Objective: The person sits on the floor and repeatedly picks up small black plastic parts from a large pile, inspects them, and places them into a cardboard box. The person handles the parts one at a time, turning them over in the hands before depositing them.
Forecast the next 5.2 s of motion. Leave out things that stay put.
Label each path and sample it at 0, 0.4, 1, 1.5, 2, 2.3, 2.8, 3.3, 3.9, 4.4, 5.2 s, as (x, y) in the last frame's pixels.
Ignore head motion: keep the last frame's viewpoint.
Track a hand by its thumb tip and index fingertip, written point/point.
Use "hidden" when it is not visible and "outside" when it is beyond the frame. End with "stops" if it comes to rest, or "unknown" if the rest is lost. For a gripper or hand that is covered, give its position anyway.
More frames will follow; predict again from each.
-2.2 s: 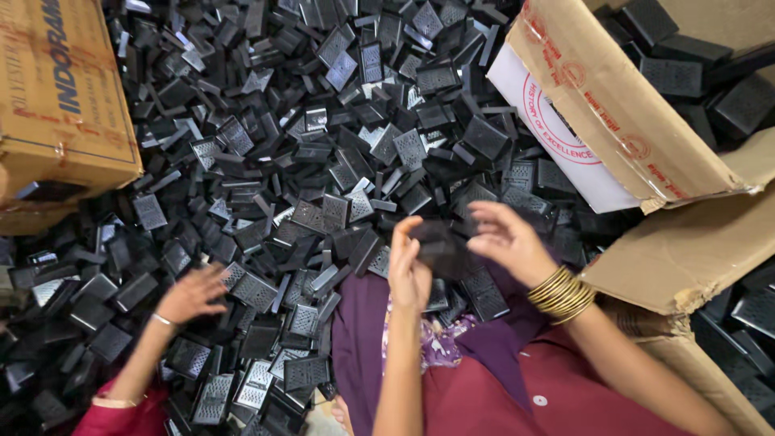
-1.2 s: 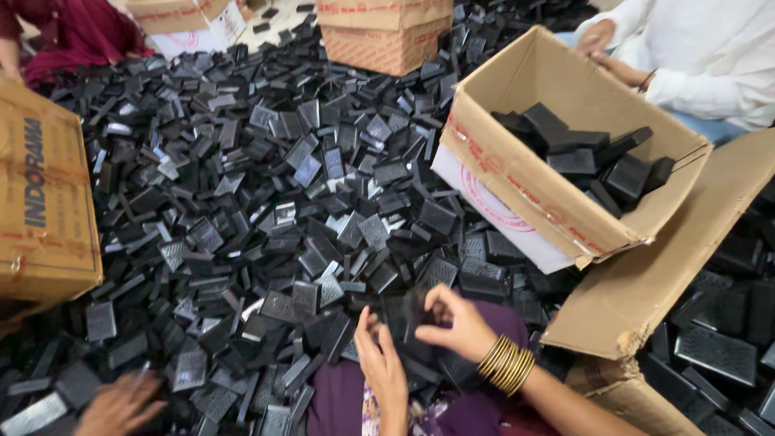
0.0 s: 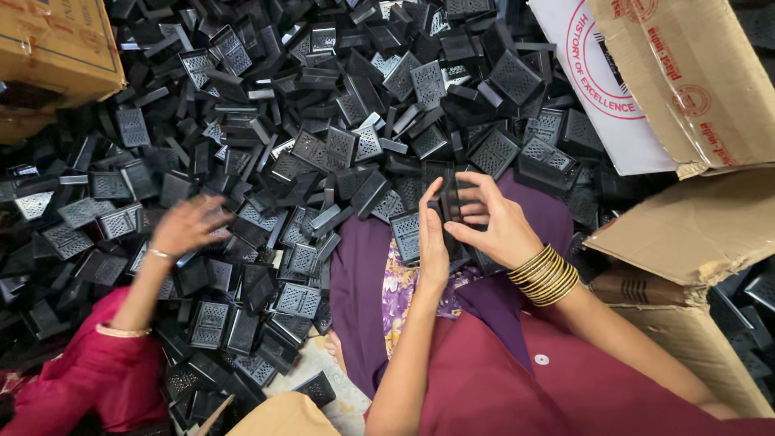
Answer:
black plastic case: (448, 206) (443, 222) (443, 226) (438, 222) (438, 216) (443, 205) (440, 213) (444, 206) (446, 217) (443, 223) (443, 226)
left hand: (425, 210)/(438, 181) (420, 212)/(435, 185) (385, 210)/(410, 191) (401, 213)/(422, 184) (408, 214)/(422, 185) (409, 205)/(414, 180) (411, 202)/(426, 179) (411, 199)/(424, 176) (413, 203)/(423, 178) (412, 214)/(423, 186) (412, 209)/(412, 186)
right hand: (449, 229)/(458, 179) (446, 240)/(444, 189) (454, 240)/(454, 187) (445, 245)/(445, 196) (444, 240)/(447, 191) (439, 234)/(447, 176) (443, 235)/(441, 182) (448, 230)/(447, 179) (448, 243)/(441, 194) (449, 249)/(443, 199) (445, 249)/(438, 199)

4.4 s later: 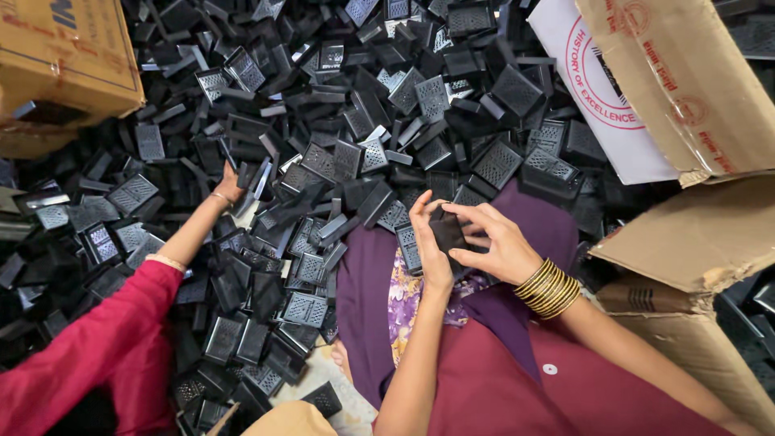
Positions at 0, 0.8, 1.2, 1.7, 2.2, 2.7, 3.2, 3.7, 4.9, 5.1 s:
black plastic case: (447, 231) (447, 234) (443, 236) (428, 256) (448, 223) outside hidden hidden hidden hidden
black perforated case half: hidden hidden hidden hidden hidden hidden hidden (442, 234) (391, 227) (381, 232)
glossy black plastic case: hidden hidden hidden hidden hidden hidden hidden hidden (592, 67) (551, 125)
left hand: (415, 222)/(427, 196) (415, 218)/(416, 196) (396, 222)/(413, 206) (369, 232)/(404, 250) (407, 206)/(416, 224) (374, 219)/(383, 204) (364, 207)/(373, 200) (372, 208)/(376, 197) (355, 218)/(379, 194) (344, 228)/(367, 204)
right hand: (453, 257)/(446, 208) (449, 257)/(442, 208) (453, 253)/(452, 199) (443, 270)/(442, 252) (464, 238)/(477, 228) (502, 118)/(502, 85) (400, 128)/(391, 119) (432, 211)/(429, 204) (449, 169)/(430, 145) (441, 185)/(424, 170)

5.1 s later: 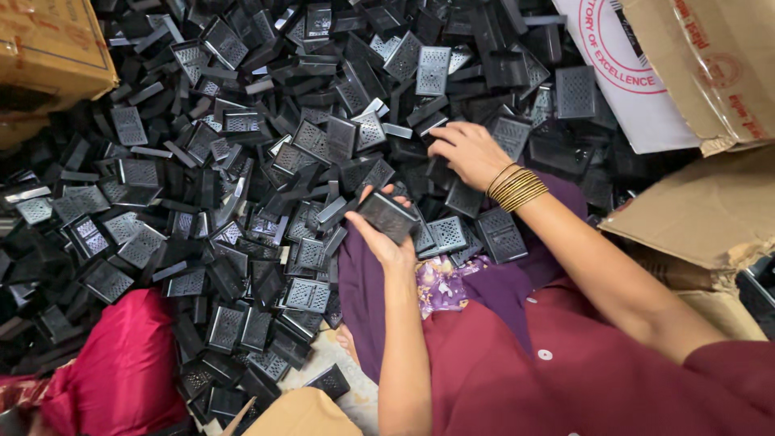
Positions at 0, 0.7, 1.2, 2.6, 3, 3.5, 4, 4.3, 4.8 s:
black perforated case half: (387, 217) (423, 212) (408, 220) hidden hidden (553, 224) (533, 199) (532, 191) (493, 187)
glossy black plastic case: (575, 92) (571, 85) outside hidden hidden hidden hidden hidden hidden
black plastic case half: hidden hidden hidden hidden hidden hidden (336, 107) (419, 179) (481, 187)
left hand: (349, 214)/(371, 187) (405, 194)/(399, 172) (370, 202)/(391, 184) (646, 170)/(657, 128) outside (422, 75)/(379, 45) (349, 107)/(319, 84) (400, 166)/(401, 142) (471, 184)/(479, 160)
right hand: (452, 164)/(432, 148) (528, 112)/(567, 72) (657, 18)/outside (529, 232)/(533, 206) (540, 228)/(536, 216) (566, 205)/(552, 199) (530, 223)/(537, 200) (524, 216)/(535, 181) (490, 219)/(494, 160)

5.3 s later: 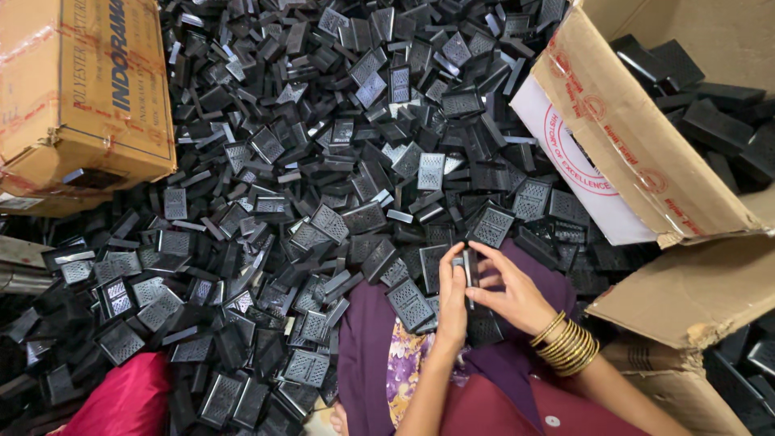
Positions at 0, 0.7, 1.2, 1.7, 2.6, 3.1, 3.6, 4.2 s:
black perforated case half: (472, 272) (459, 284) (458, 286) (464, 290) (608, 129) hidden hidden hidden
black plastic case half: (464, 272) (449, 285) (450, 286) (458, 292) (605, 132) hidden hidden hidden
black plastic case lid: hidden hidden hidden hidden hidden hidden (377, 135) (483, 226)
left hand: (452, 266)/(459, 246) (436, 274)/(448, 254) (432, 277)/(443, 254) (428, 276)/(436, 258) (389, 273)/(406, 266) (392, 210)/(396, 208) (380, 137)/(380, 127) (470, 221)/(470, 217)
right hand: (469, 297)/(472, 247) (458, 309)/(459, 255) (456, 312)/(455, 257) (467, 304)/(470, 273) (563, 185)/(558, 170) (476, 252)/(473, 247) (477, 228)/(475, 224) (480, 242)/(485, 218)

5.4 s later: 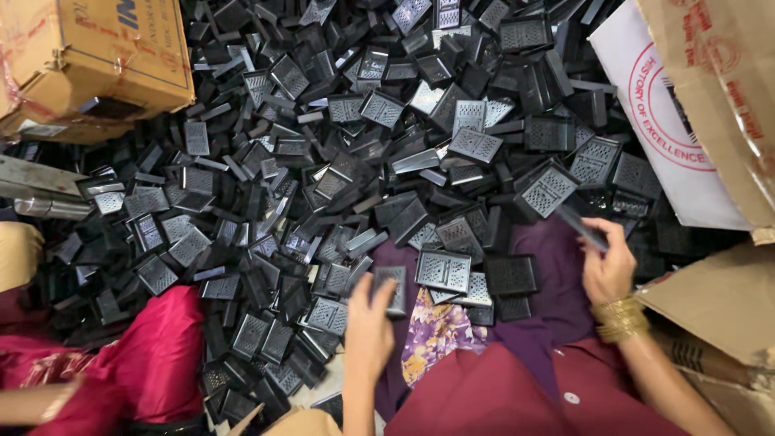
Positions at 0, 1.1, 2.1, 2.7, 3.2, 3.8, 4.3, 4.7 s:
black plastic case lid: (581, 228) (488, 292) (488, 302) (478, 313) (459, 336) (476, 307) hidden hidden
black perforated case half: (389, 291) (472, 294) (473, 303) (467, 313) (456, 338) (474, 312) hidden hidden
left hand: (380, 319)/(385, 280) (481, 312)/(464, 262) (478, 311)/(463, 262) (451, 305)/(439, 263) (390, 306)/(428, 321) (420, 284)/(444, 291) (418, 248)/(426, 250) (339, 123)/(327, 109)
right hand: (589, 239)/(587, 221) (494, 327)/(491, 271) (493, 336)/(487, 282) (486, 332)/(491, 283) (475, 358)/(468, 328) (495, 323)/(495, 302) (543, 229)/(542, 214) (528, 215)/(525, 210)

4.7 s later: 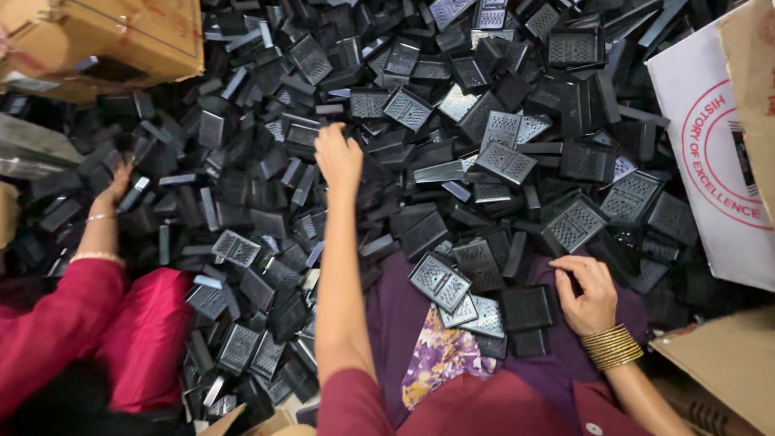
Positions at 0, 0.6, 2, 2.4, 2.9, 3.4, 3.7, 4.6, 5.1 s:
plain black plastic case half: hidden hidden hidden hidden hidden (476, 355) (584, 276) (551, 276) (551, 269)
left hand: (355, 135)/(344, 118) (392, 126)/(376, 114) (386, 349)/(383, 325) (427, 386)/(421, 359) (437, 296)/(435, 253) (386, 287)/(376, 266) (387, 289)/(378, 271) (391, 213)/(365, 177) (485, 340)/(502, 318)
right hand: (557, 271)/(555, 265) (563, 266)/(560, 259) (535, 332)/(541, 323) (544, 381)/(547, 362) (547, 296)/(555, 271) (498, 399)/(489, 384) (580, 282)/(616, 259) (554, 297)/(590, 262) (558, 289)/(586, 254)

